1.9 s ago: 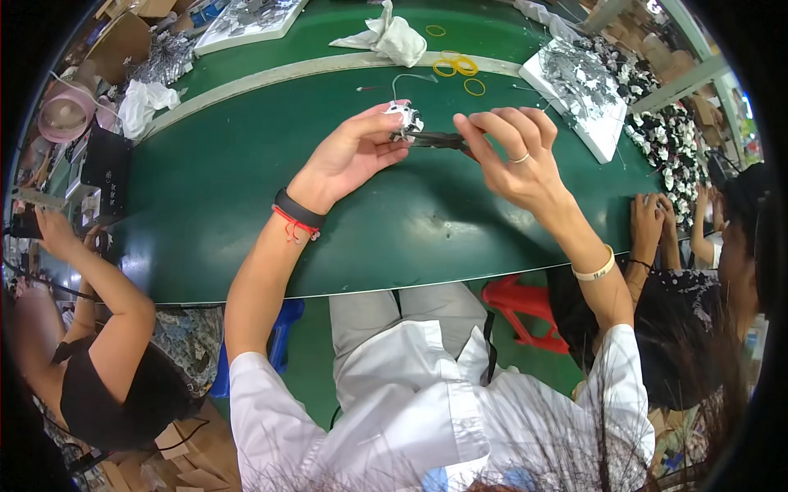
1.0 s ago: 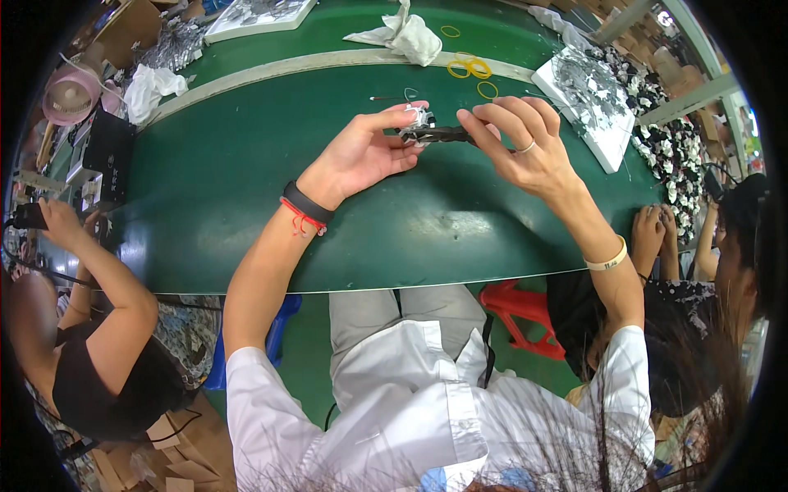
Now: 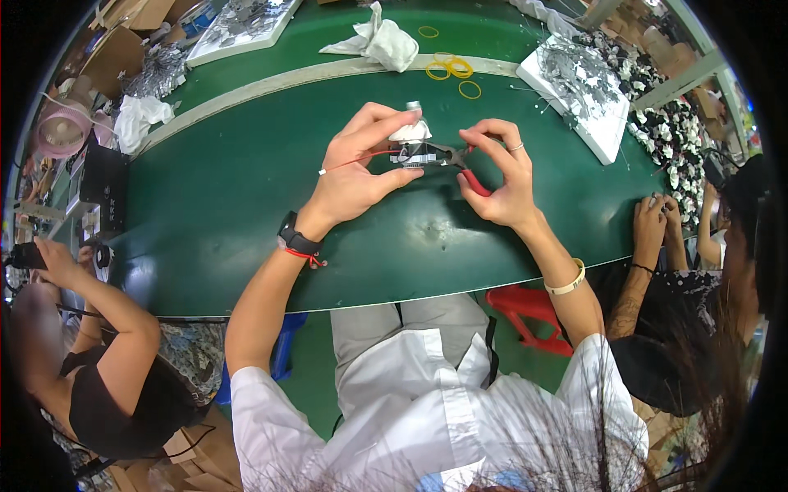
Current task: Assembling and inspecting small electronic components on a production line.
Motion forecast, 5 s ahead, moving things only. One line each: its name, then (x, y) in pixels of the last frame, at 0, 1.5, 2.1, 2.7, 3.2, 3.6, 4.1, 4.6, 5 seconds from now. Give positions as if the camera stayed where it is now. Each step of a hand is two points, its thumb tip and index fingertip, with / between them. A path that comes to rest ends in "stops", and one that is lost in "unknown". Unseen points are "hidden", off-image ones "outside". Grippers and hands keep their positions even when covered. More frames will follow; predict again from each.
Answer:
red-handled pliers: (458, 160) (441, 169) (438, 170) (437, 170) (436, 170) (436, 170) (434, 170) (437, 172) (428, 171)
black-and-white wired component: (411, 143) (341, 144) (311, 134) (312, 137) (312, 138) (313, 135) (306, 131) (178, 178) (162, 192)
left hand: (416, 174)/(421, 111) (344, 149)/(335, 134) (304, 139)/(298, 114) (300, 143)/(320, 125) (303, 142)/(318, 127) (307, 142)/(316, 92) (315, 139)/(297, 81) (201, 133)/(173, 91) (367, 57)/(367, 51)
right hand: (466, 176)/(462, 136) (453, 189)/(447, 155) (450, 189)/(446, 157) (451, 191)/(444, 157) (451, 191)/(444, 157) (450, 190)/(444, 158) (449, 191)/(444, 160) (447, 190)/(444, 165) (440, 192)/(436, 161)

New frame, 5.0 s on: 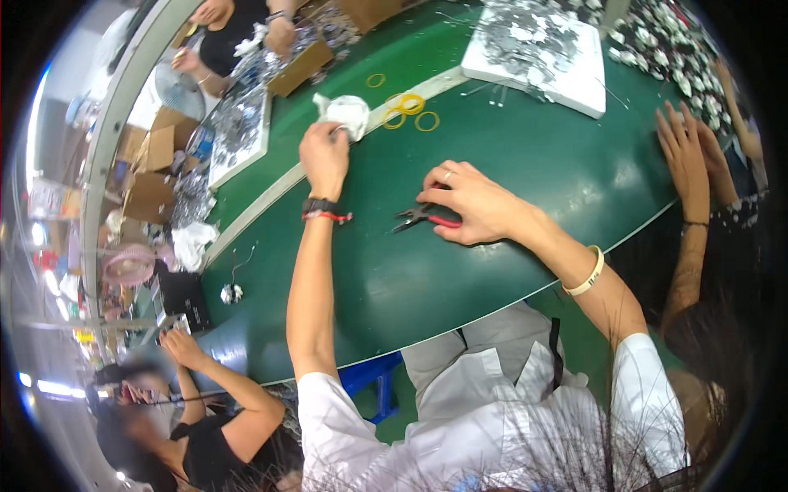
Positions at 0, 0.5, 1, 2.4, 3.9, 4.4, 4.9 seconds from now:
red-handled pliers: (424, 215) (434, 215) (415, 225) hidden (404, 213) stops
black-and-white wired component: hidden hidden hidden (577, 159) (374, 180) (397, 189) (399, 192)
left hand: (338, 133)/(337, 127) (344, 146)/(336, 144) (339, 151)/(332, 150) (472, 160)/(490, 124) (397, 191)/(369, 168) (411, 205)/(387, 169) (412, 211)/(389, 174)
right hand: (441, 230)/(426, 204) (445, 230)/(433, 209) (427, 234)/(426, 218) (391, 230)/(373, 203) (409, 208)/(396, 165) (415, 209)/(393, 143) (413, 214)/(399, 138)

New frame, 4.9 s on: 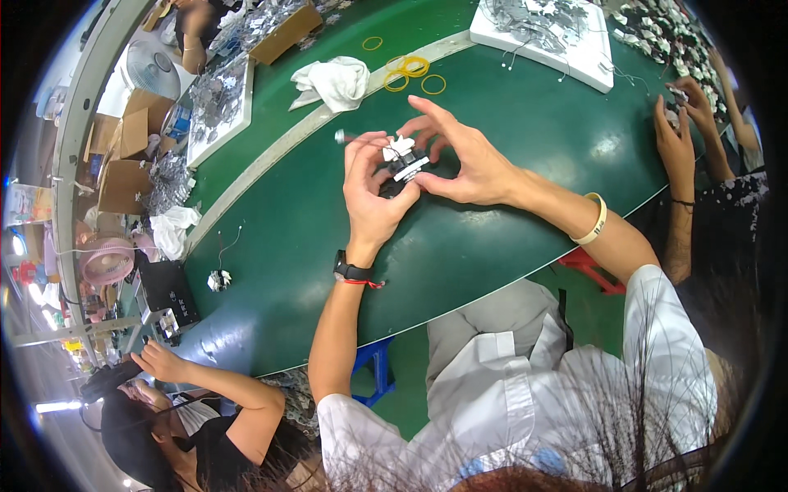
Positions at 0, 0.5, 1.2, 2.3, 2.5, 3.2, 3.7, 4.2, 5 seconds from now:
red-handled pliers: (413, 182) (413, 182) (413, 182) (424, 150) (422, 127) (423, 147) (421, 148) (404, 159) (425, 161)
black-and-white wired component: (404, 159) (372, 154) (380, 147) (342, 143) (358, 139) (376, 154) (374, 151) (350, 161) (381, 168)
left hand: (417, 180)/(391, 140) (385, 161)/(360, 135) (392, 161)/(365, 131) (344, 156)/(332, 124) (369, 152)/(339, 120) (390, 172)/(360, 126) (388, 170)/(360, 125) (365, 163)/(331, 139) (387, 179)/(372, 141)
right hand: (421, 182)/(406, 100) (517, 262)/(520, 223) (532, 346)/(497, 316) (434, 167)/(428, 156) (433, 165)/(423, 125) (451, 166)/(418, 128) (445, 165)/(422, 138) (432, 183)/(409, 153) (447, 160)/(408, 123)

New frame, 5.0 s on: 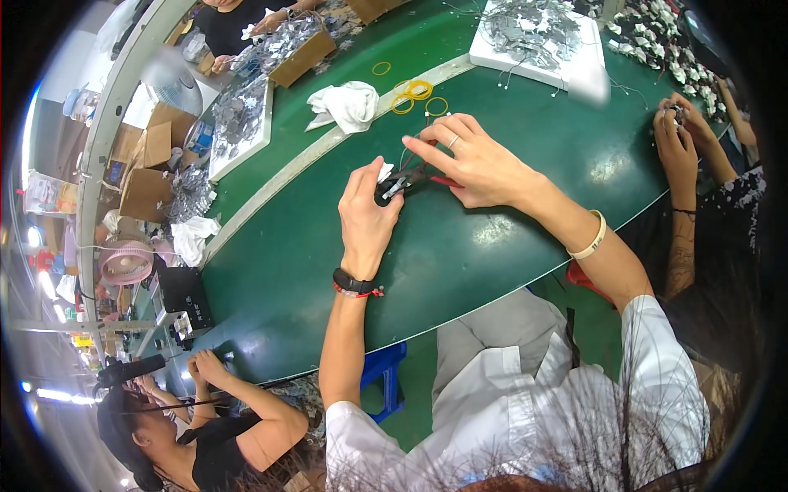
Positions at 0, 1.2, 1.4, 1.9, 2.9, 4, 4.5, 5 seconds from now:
red-handled pliers: (426, 176) (422, 168) (416, 178) (411, 180) (408, 181) (428, 169) (433, 164) (435, 177)
black-and-white wired component: (389, 184) (371, 176) (366, 175) (385, 178) (384, 177) (385, 177) (378, 174) (384, 168)
left hand: (395, 195)/(381, 159) (387, 183)/(365, 154) (356, 171)/(370, 161) (369, 171)/(381, 169) (368, 170)/(386, 163) (408, 194)/(379, 154) (397, 182)/(369, 155) (401, 170)/(370, 143)
right hand: (449, 176)/(410, 141) (446, 173)/(410, 133) (440, 170)/(400, 154) (451, 162)/(405, 166) (445, 167)/(409, 171) (450, 181)/(426, 156) (449, 180)/(430, 148) (456, 188)/(432, 161)

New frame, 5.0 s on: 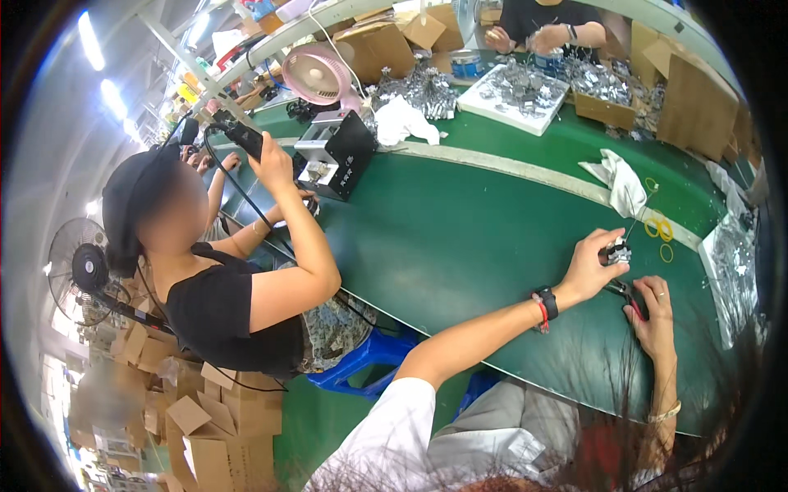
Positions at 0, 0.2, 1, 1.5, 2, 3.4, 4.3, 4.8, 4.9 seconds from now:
red-handled pliers: (629, 293) (630, 293) (620, 283) (630, 279) (613, 299) stops
black-and-white wired component: (614, 253) (613, 248) (611, 238) (627, 261) (616, 240) (643, 271) (514, 188) (450, 181) (475, 193)
black-and-white wired component: hidden hidden hidden hidden hidden hidden (687, 315) (674, 306) (667, 304)
left hand: (622, 267)/(622, 229) (623, 264)/(620, 227) (608, 253)/(599, 211) (610, 268)/(620, 234) (611, 248)/(603, 211) (624, 274)/(627, 238) (513, 190)/(503, 185) (452, 182)/(406, 161) (483, 203)/(449, 166)
right hand: (629, 312)/(638, 283) (631, 308)/(637, 280) (616, 300)/(623, 282) (631, 294)/(636, 275) (609, 314)/(617, 288) (635, 282)/(640, 269) (638, 283)/(645, 269) (665, 311)/(693, 256) (665, 322)/(681, 268)

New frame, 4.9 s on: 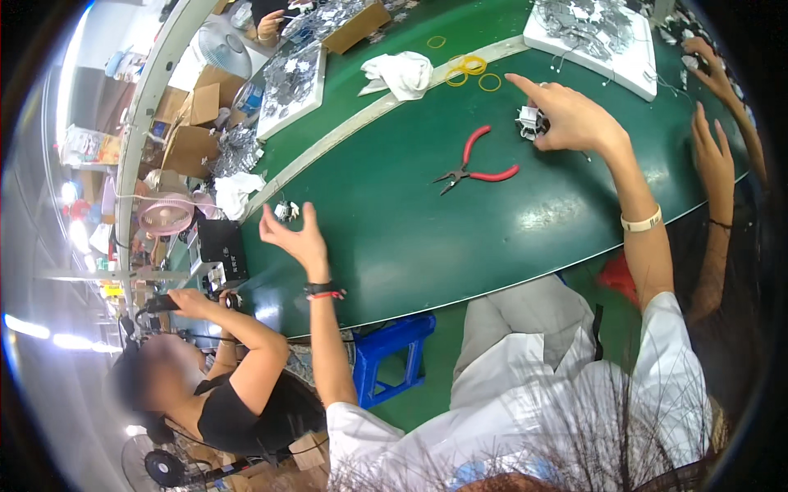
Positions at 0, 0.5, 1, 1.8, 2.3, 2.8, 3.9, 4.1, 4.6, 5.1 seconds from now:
red-handled pliers: (465, 172) (465, 172) (465, 172) (462, 175) (462, 140) (468, 143) (465, 147) (466, 146) (467, 143) (450, 154)
black-and-white wired component: (532, 122) (508, 112) (489, 112) (416, 142) (401, 141) (416, 151) (422, 149) (423, 149) (380, 147) (431, 163)
left hand: (308, 203)/(265, 205) (406, 90)/(395, 67) (411, 88)/(386, 71) (426, 158)/(408, 121) (414, 154)/(387, 119) (429, 170)/(406, 124) (434, 168)/(410, 126) (433, 166)/(409, 126) (395, 154)/(360, 134) (433, 178)/(423, 144)
right hand: (545, 139)/(513, 79) (523, 126)/(489, 79) (504, 128)/(467, 71) (475, 181)/(443, 151) (473, 157)/(469, 136) (485, 168)/(459, 130) (485, 165)/(454, 133) (482, 161)/(460, 136) (482, 153)/(462, 126) (485, 158)/(456, 142)

